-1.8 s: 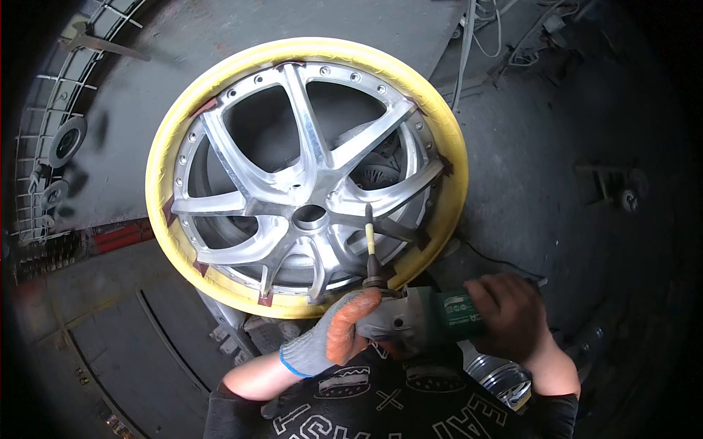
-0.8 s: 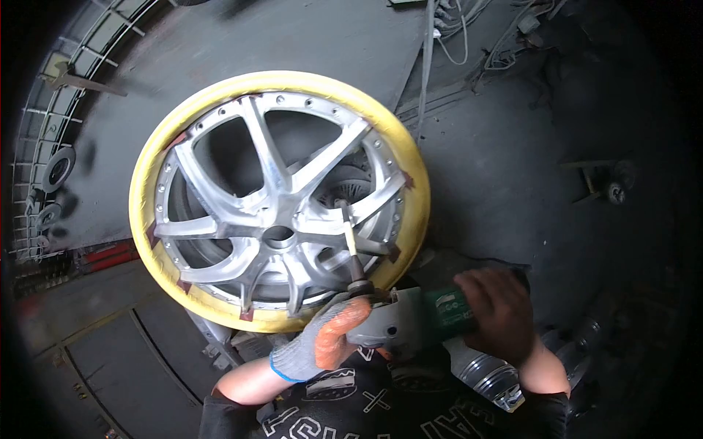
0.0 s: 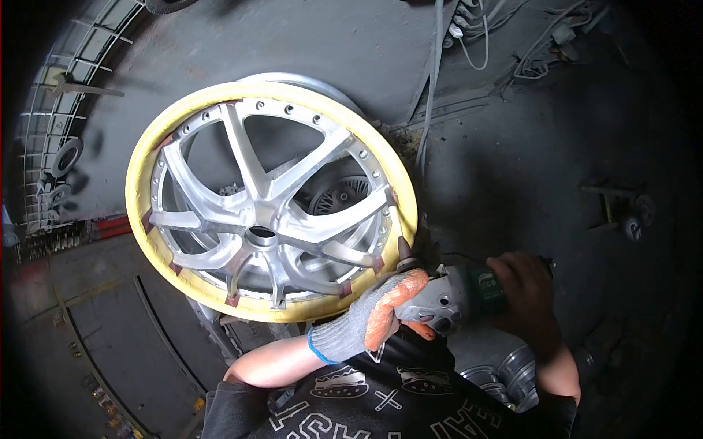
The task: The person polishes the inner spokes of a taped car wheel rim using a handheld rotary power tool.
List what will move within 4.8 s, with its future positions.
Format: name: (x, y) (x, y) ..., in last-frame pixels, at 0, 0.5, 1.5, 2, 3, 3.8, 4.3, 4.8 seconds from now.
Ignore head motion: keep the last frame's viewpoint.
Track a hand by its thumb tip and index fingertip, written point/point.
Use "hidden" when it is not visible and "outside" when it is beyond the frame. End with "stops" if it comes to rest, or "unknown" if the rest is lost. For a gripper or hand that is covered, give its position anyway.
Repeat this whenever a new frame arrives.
green and silver rotary grinder: (457, 296) (435, 313) (344, 349) (309, 341) (418, 323) (427, 312) (376, 338) (320, 342)
left hand: (403, 279)/(427, 283) (379, 303)/(395, 290) (297, 323)/(326, 316) (262, 310)/(297, 311) (361, 301)/(393, 293) (374, 288)/(404, 282) (322, 313)/(353, 308) (276, 315)/(299, 304)
right hand: (493, 303)/(492, 263) (474, 320)/(470, 283) (394, 364)/(378, 329) (363, 361)/(351, 327) (459, 340)/(463, 292) (464, 322)/(473, 282) (431, 350)/(423, 313) (378, 361)/(364, 325)

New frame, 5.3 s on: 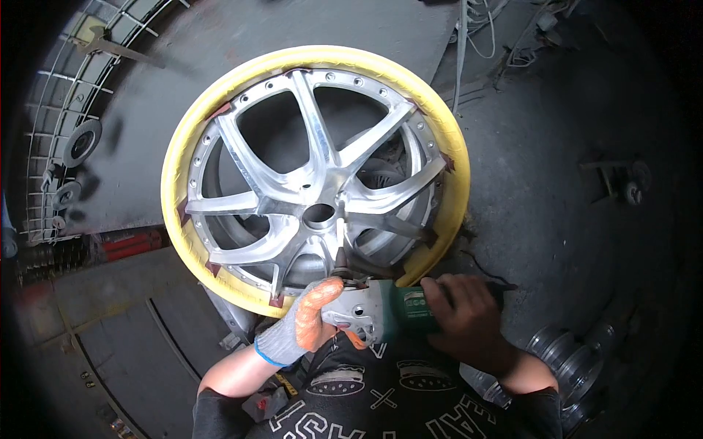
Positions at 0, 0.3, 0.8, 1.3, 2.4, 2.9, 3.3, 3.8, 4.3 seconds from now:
green and silver rotary grinder: (382, 311) (425, 313) (506, 264) (516, 244) (456, 308) (416, 320) (402, 317) (487, 279) (521, 240)
left hand: (327, 286)/(357, 284) (371, 290)/(396, 295) (446, 262)/(463, 272) (459, 247)/(471, 260) (408, 320)/(420, 310) (373, 327)/(386, 310) (357, 322)/(370, 301) (457, 288)/(469, 282) (493, 248)/(496, 236)
right hand: (435, 325)/(427, 283) (460, 322)/(466, 276) (533, 262)/(529, 226) (540, 236)/(535, 203) (487, 297)/(482, 269) (450, 314)/(443, 286) (443, 316)/(436, 281) (490, 288)/(490, 246) (524, 245)/(518, 209)

